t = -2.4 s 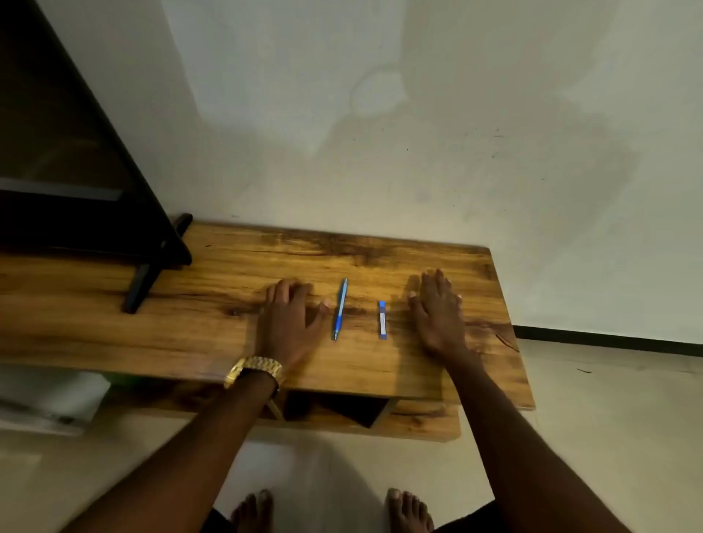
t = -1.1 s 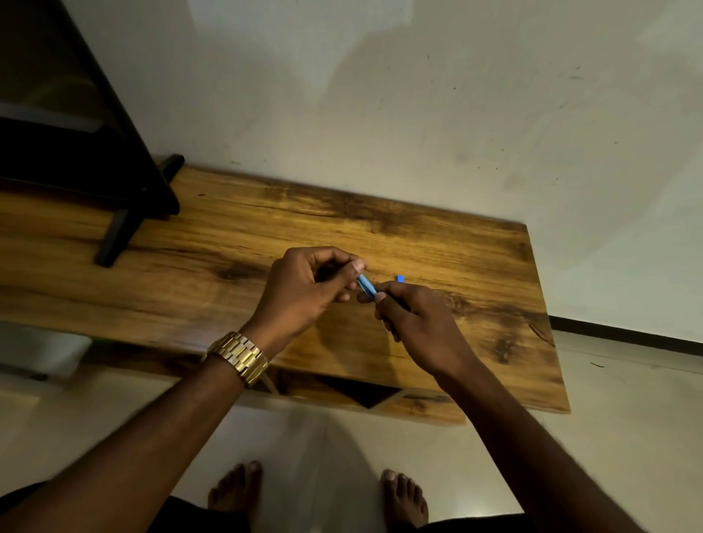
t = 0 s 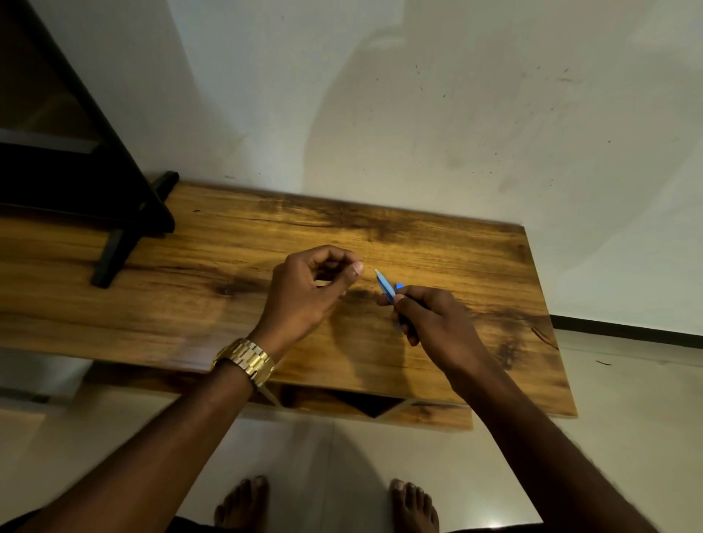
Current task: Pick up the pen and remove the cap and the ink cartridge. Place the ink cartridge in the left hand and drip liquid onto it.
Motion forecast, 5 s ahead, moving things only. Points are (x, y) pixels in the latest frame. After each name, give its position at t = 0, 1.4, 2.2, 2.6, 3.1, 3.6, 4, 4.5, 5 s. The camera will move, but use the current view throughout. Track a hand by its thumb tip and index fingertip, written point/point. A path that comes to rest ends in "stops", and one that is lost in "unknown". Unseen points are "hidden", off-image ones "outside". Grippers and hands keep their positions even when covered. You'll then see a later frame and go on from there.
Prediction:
blue mechanical pencil: (395, 299) (373, 317) (341, 321) stops
clear pencil lead case: (400, 308) (400, 308) (400, 308) (398, 304) (359, 322) (365, 314) (384, 294) (393, 279) (356, 310)
small blue lead case cap: (399, 287) (399, 287) (399, 287) (393, 292) hidden hidden hidden (301, 314) hidden
left hand: (355, 268)/(356, 262) (279, 259)/(265, 243) (302, 320)/(269, 259) (293, 290)/(293, 282) (351, 303)/(350, 298) (339, 296)/(340, 289) (313, 319)/(310, 312) (265, 243)/(296, 254) (294, 272)/(359, 250)
right hand: (403, 296)/(384, 308) (373, 299)/(370, 296) (399, 279)/(412, 277) (397, 306)/(402, 304) (359, 326)/(360, 307) (372, 321)/(369, 309) (385, 299)/(384, 288) (394, 286)/(391, 277) (351, 314)/(344, 311)

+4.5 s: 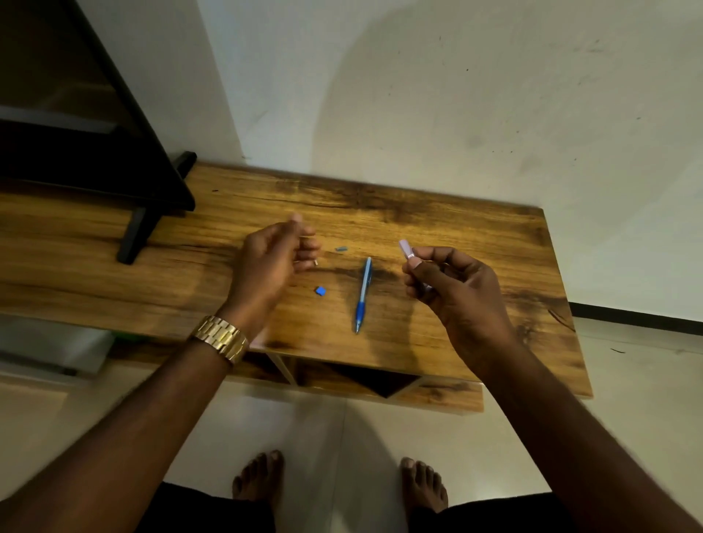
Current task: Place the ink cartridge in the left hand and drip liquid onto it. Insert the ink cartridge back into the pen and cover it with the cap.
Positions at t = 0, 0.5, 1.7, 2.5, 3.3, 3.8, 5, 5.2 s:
blue mechanical pencil: (364, 295) (364, 295) (364, 295) hidden (361, 294) (375, 269) (383, 274) (390, 273)
clear pencil lead case: (412, 256) (375, 286) (412, 277) hidden (410, 289) stops
thin pencil lead: hidden hidden (333, 290) hidden (436, 224) hidden (431, 223) hidden
left hand: (285, 219)/(315, 232) (314, 248)/(378, 228) (300, 243)/(359, 226) (310, 236)/(388, 249) (373, 298)/(352, 296) (373, 278)/(366, 271) (378, 284)/(377, 272) (382, 284)/(382, 274)
right hand: (413, 263)/(410, 255) (371, 289)/(365, 286) (418, 279)/(424, 275) (372, 296)/(363, 280) (429, 238)/(426, 237) (437, 236)/(436, 236) (427, 239)/(422, 237) (411, 248)/(410, 240)

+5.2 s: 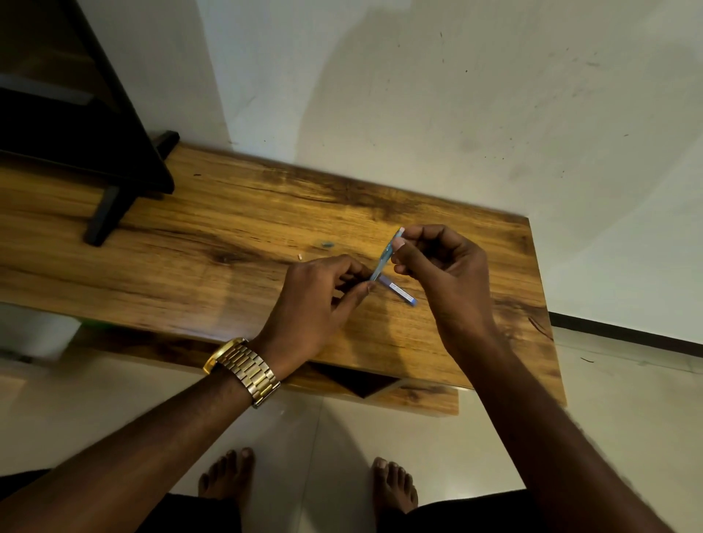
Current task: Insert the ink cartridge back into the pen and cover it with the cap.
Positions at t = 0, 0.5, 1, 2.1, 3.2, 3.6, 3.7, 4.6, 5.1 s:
blue mechanical pencil: (377, 271) (379, 252) (362, 279) (366, 267) (370, 269) (371, 268) (369, 269) (413, 250) (402, 253)
tiny white pencil eraser: (300, 257) (300, 258) (301, 259) (338, 231) (338, 239) (342, 237) (341, 241) (393, 212) (383, 216)
left hand: (368, 283)/(368, 272) (330, 252)/(327, 242) (300, 257)/(304, 242) (328, 226)/(335, 229) (332, 233)/(337, 234) (335, 235)/(341, 234) (337, 238)/(342, 237) (330, 253)/(337, 246) (319, 246)/(328, 239)
right hand: (399, 248)/(399, 240) (377, 257)/(377, 255) (361, 277)/(360, 275) (369, 268)/(363, 256) (373, 267)/(366, 258) (376, 267)/(364, 271) (373, 271)/(364, 270) (418, 250)/(405, 248) (406, 252)/(395, 249)

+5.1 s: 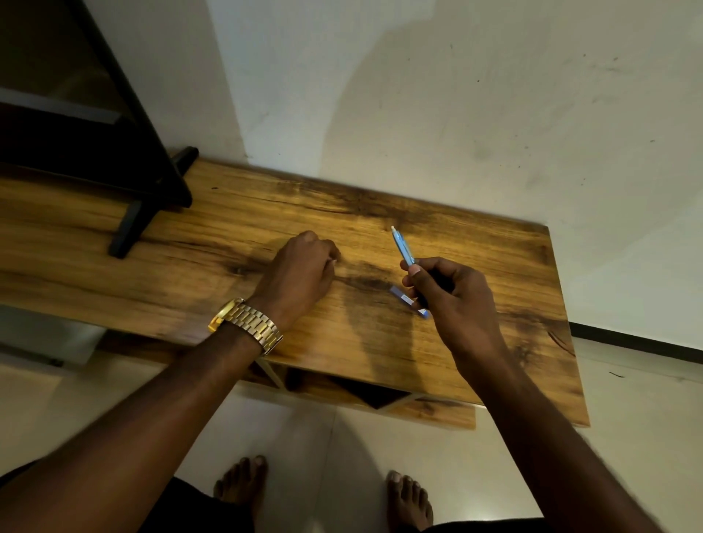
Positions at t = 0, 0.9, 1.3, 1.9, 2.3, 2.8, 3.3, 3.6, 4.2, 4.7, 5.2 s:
blue mechanical pencil: (412, 266) (383, 278) (389, 279) (362, 262) (335, 280) (353, 285) stops
clear pencil lead case: (410, 301) (410, 301) (410, 301) (410, 301) (410, 301) (409, 299) (405, 300) (414, 283) (383, 281) (380, 283) (377, 291)
small blue lead case cap: (313, 298) (313, 298) (313, 298) (313, 298) (313, 298) (316, 298) (313, 298) (322, 274) (344, 273) (355, 274) (354, 288)
translucent blue pencil end cap: hidden (359, 246) (363, 252) (340, 224) (342, 245) (361, 250) stops
left hand: (330, 258)/(339, 251) (355, 246)/(356, 239) (358, 252)/(361, 244) (351, 253)/(349, 249) (346, 268)/(336, 261) (308, 302)/(320, 287) (309, 300)/(316, 291) (315, 280)/(317, 269) (345, 276)/(342, 270) (353, 278)/(355, 267) (353, 292)/(356, 280)
right hand: (416, 264)/(405, 262) (390, 278)/(381, 277) (394, 280)/(385, 276) (390, 266)/(386, 263) (417, 271)/(414, 275) (422, 290)/(421, 282) (411, 305)/(416, 301) (420, 288)/(425, 284) (394, 286)/(394, 277) (392, 288)/(392, 281) (389, 295)/(389, 289)

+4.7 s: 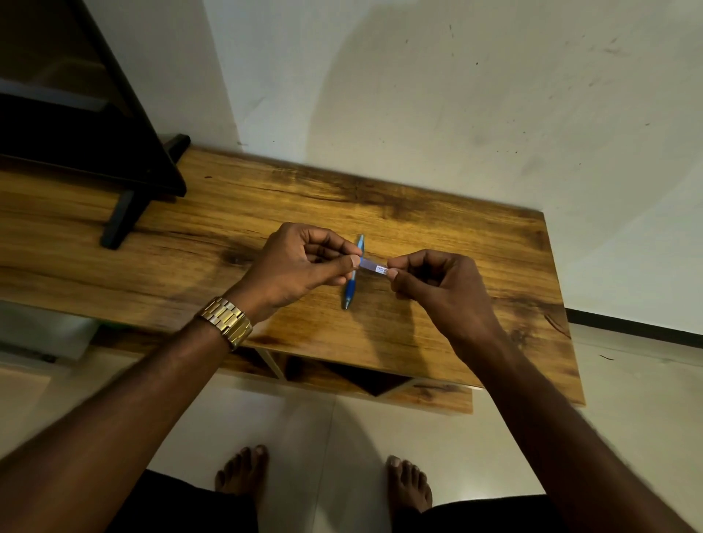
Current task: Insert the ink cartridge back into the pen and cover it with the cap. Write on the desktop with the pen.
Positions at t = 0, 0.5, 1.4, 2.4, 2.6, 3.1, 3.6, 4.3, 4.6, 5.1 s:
blue mechanical pencil: (353, 275) (353, 275) (356, 263) (309, 233) (308, 241) (316, 247) (308, 243) (303, 236) (300, 235) (294, 238)
clear pencil lead case: (380, 269) (378, 277) (412, 275) stops
small blue lead case cap: (356, 260) (355, 274) (404, 262) stops
translucent blue pencil end cap: (361, 237) (361, 237) (369, 240) (259, 208) (260, 221) (265, 221) (259, 213) (255, 201) (250, 197) (243, 201)
left hand: (354, 265)/(355, 254) (354, 279)/(356, 267) (367, 254)/(353, 255) (252, 201)/(291, 237) (252, 202)/(280, 241) (261, 204)/(283, 244) (258, 199)/(285, 243) (247, 187)/(281, 232) (245, 185)/(275, 230) (242, 191)/(267, 238)
right hand: (392, 274)/(392, 267) (389, 281)/(389, 275) (424, 279)/(428, 278) (399, 308)/(400, 311) (387, 315)/(389, 316) (381, 319)/(384, 321) (383, 320)/(385, 321) (347, 333)/(359, 277) (345, 335)/(351, 284) (346, 334)/(352, 284)

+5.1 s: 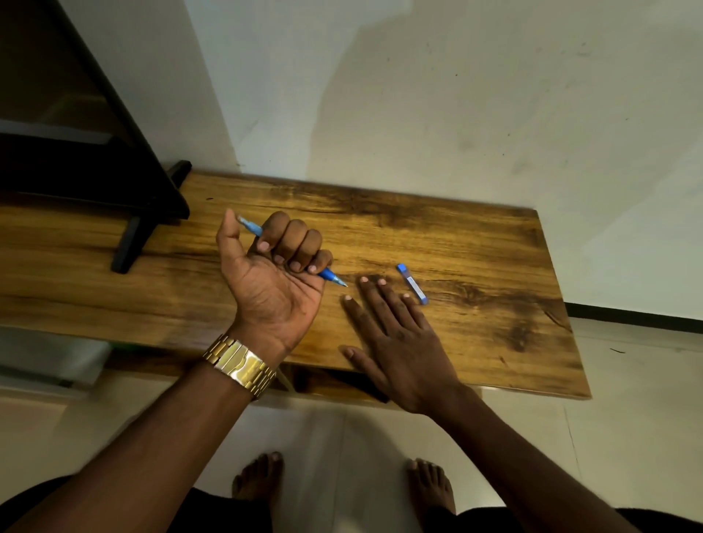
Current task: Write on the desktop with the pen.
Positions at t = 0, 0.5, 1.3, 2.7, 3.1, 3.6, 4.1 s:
translucent blue pencil end cap: (242, 220) (241, 236) (237, 229) (245, 227) stops

